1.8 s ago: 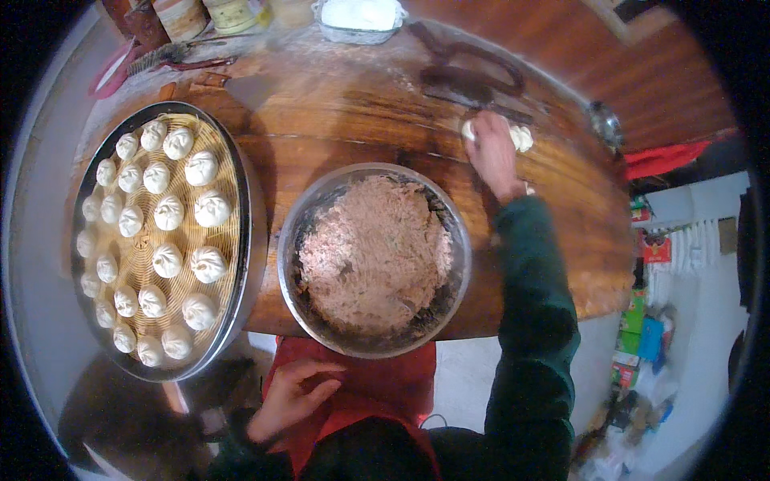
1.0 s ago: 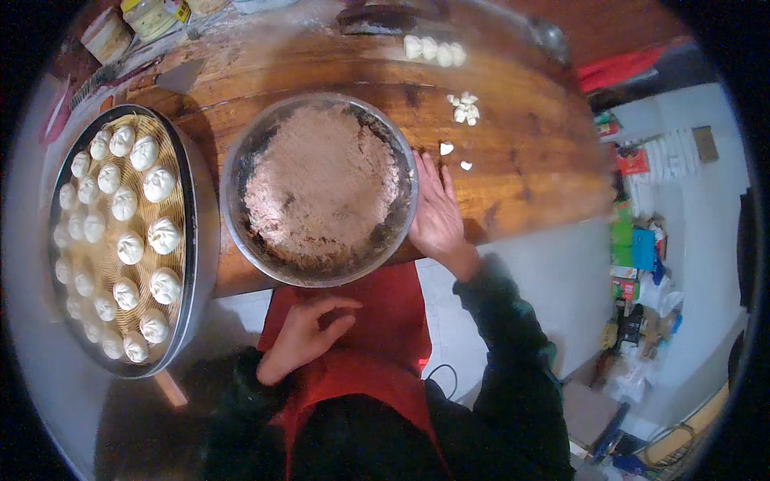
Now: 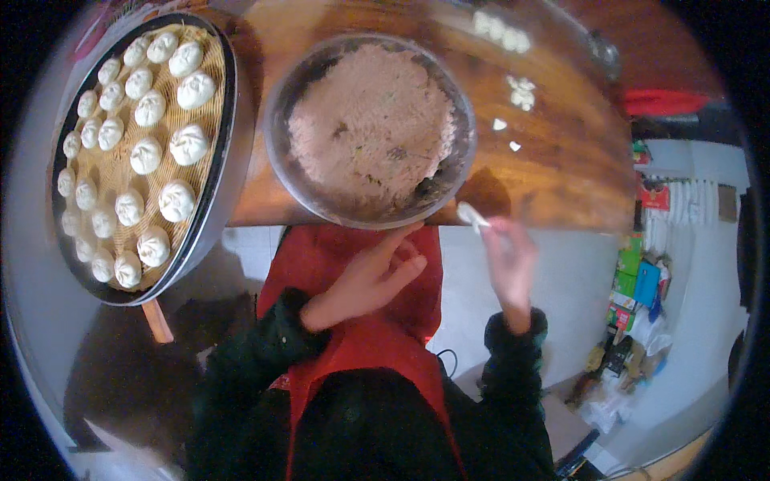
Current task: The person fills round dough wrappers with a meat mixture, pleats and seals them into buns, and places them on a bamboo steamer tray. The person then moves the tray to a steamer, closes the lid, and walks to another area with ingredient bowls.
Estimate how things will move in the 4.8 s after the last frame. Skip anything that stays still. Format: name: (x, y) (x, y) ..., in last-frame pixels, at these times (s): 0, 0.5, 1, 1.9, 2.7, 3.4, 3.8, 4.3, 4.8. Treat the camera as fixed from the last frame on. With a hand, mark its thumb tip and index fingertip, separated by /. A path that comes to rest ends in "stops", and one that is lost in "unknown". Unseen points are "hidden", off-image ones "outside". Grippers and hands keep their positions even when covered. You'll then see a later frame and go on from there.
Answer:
dough piece made into a bun: (472, 215) (417, 254) (365, 306) (321, 261) (335, 231) (339, 228) (333, 232) (338, 232) (305, 237)
metal fork: (407, 154) (407, 154) (407, 154) (390, 169) (396, 173) (401, 176) (398, 187) (394, 178) (354, 201)
left hand: (419, 263)/(421, 237) (402, 252)/(409, 253) (376, 313)/(368, 298) (321, 265)/(334, 254) (334, 231)/(345, 224) (338, 229)/(352, 224) (332, 232)/(347, 229) (340, 235)/(352, 229) (300, 225)/(312, 213)
right hand: (484, 229)/(489, 224) (438, 251)/(435, 239) (377, 289)/(377, 285) (383, 175)/(375, 161) (385, 204)/(368, 188) (402, 186)/(390, 171) (400, 198)/(385, 180) (384, 188)/(374, 176) (356, 204)/(346, 193)

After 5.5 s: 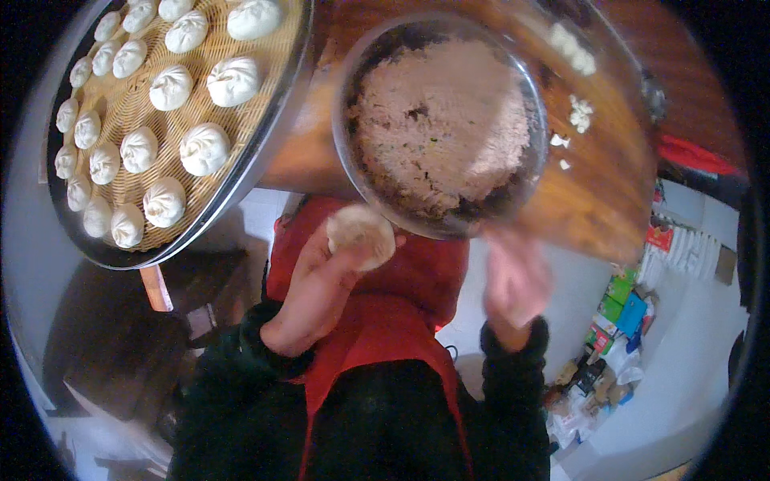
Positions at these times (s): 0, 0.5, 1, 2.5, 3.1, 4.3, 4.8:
dough piece made into a bun: (361, 236) (396, 225) (420, 232) (380, 237) (401, 231) (380, 229) (378, 222)
metal fork: (483, 181) (514, 176) (477, 160) (442, 225) hidden (431, 196) (416, 192)
left hand: (376, 242)/(384, 211) (404, 242)/(415, 207) (429, 247)/(436, 214) (379, 235)/(394, 209) (402, 218)/(419, 198) (363, 217)/(387, 192) (363, 205)/(390, 187)
right hand: (483, 247)/(484, 235) (531, 193)/(533, 176) (503, 167)/(495, 158) (452, 240)/(452, 224) (461, 197)/(457, 186) (441, 212)/(437, 196) (440, 210)/(438, 199)

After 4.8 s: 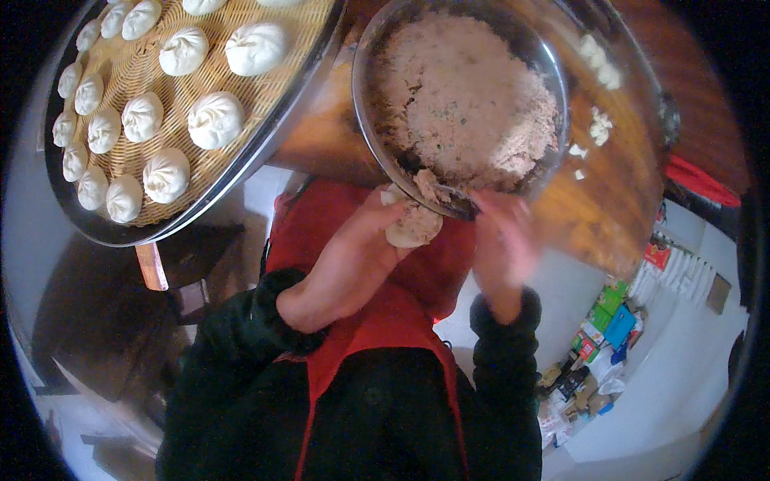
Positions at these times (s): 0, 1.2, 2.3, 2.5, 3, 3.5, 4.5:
dough piece made into a bun: (411, 219) (398, 227) (384, 220) (381, 215) (384, 227) (394, 233) (411, 269)
metal fork: (451, 190) (445, 213) (461, 167) (427, 177) (399, 219) (499, 129) (514, 138)
left hand: (400, 199)/(426, 182) (399, 221)/(413, 198) (386, 216)/(399, 191) (366, 193)/(396, 184) (370, 192)/(399, 187) (393, 225)/(410, 207) (428, 275)/(433, 249)
right hand: (473, 212)/(474, 202) (461, 240)/(467, 233) (462, 194)/(469, 188) (441, 214)/(445, 198) (416, 248)/(410, 238) (519, 155)/(520, 143) (431, 280)/(436, 269)

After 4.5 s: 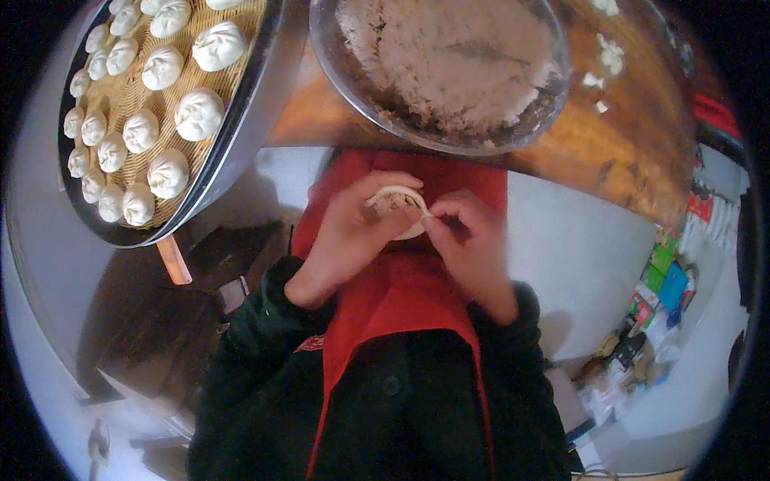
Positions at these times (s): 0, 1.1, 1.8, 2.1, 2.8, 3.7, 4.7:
dough piece made into a bun: (398, 212) (408, 205) (406, 196) (408, 202) (407, 200) (403, 205) (378, 210)
left hand: (415, 214)/(418, 186) (412, 204)/(425, 174) (409, 191)/(420, 169) (412, 203)/(424, 191) (406, 199)/(418, 187) (394, 152)/(419, 192) (365, 151)/(402, 197)
right hand: (427, 223)/(430, 210) (431, 201)/(435, 190) (433, 196)/(435, 183) (430, 203)/(432, 191) (429, 194)/(431, 178) (419, 204)/(423, 191) (395, 214)/(394, 201)

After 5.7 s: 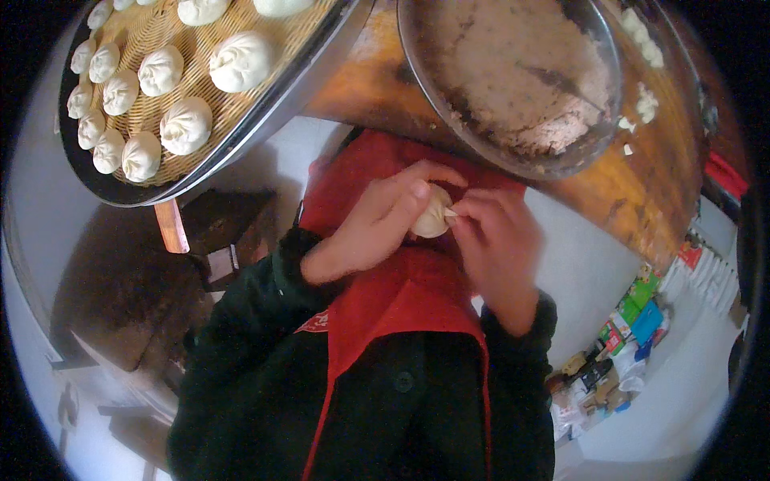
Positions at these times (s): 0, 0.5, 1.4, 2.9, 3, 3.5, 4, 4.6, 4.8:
dough piece made into a bun: (432, 212) (427, 217) (377, 218) (424, 197) (425, 195) (430, 192) (428, 212) (212, 268) (43, 141)
left hand: (415, 151)/(453, 187) (429, 149)/(442, 210) (406, 265)/(401, 162) (429, 208)/(442, 166) (430, 204)/(444, 164) (437, 203)/(444, 170) (437, 219)/(441, 193) (163, 375)/(83, 306) unknown
right hand: (451, 218)/(459, 208) (448, 228)/(450, 221) (537, 232)/(544, 233) (440, 209)/(456, 196) (442, 206)/(456, 193) (454, 203)/(463, 194) (448, 223)/(452, 212) (625, 245)/(618, 248) (650, 208)/(638, 204)

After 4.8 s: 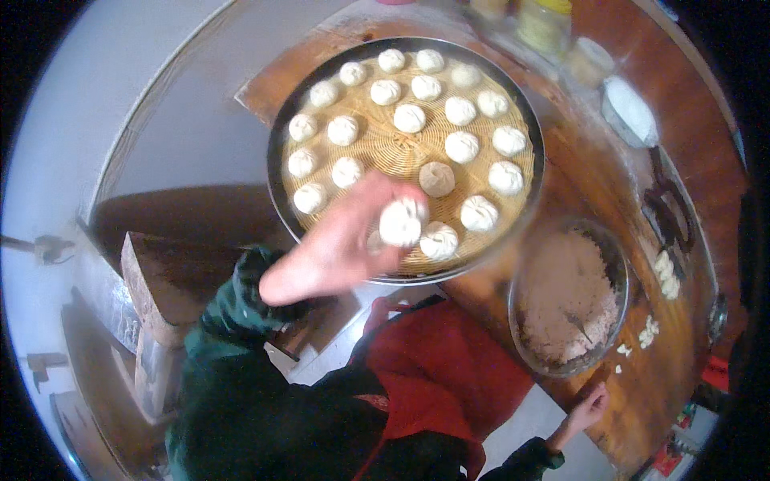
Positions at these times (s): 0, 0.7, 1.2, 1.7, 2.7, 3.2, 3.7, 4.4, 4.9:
dough piece made into a bun: (403, 222) (397, 143) (386, 146) stops
white dough lump: (662, 262) (662, 262) (662, 262) (662, 262) (662, 262) (662, 262) (662, 262) (662, 262) (635, 314)
left hand: (397, 250)/(420, 206) (406, 156)/(411, 132) (361, 100)/(367, 78) (383, 84)/(391, 71) (339, 139)/(344, 117) (336, 113)/(344, 88) (398, 85)/(408, 71) (572, 344)/(581, 329) (552, 366)/(562, 354)
right hand: (599, 388)/(594, 387) (600, 372)/(595, 375) (596, 384)/(592, 386) (597, 385)/(592, 388) (594, 386)/(591, 387) (597, 383)/(592, 386) (599, 385)/(594, 388) (677, 294)/(685, 287) (658, 318)/(667, 308)

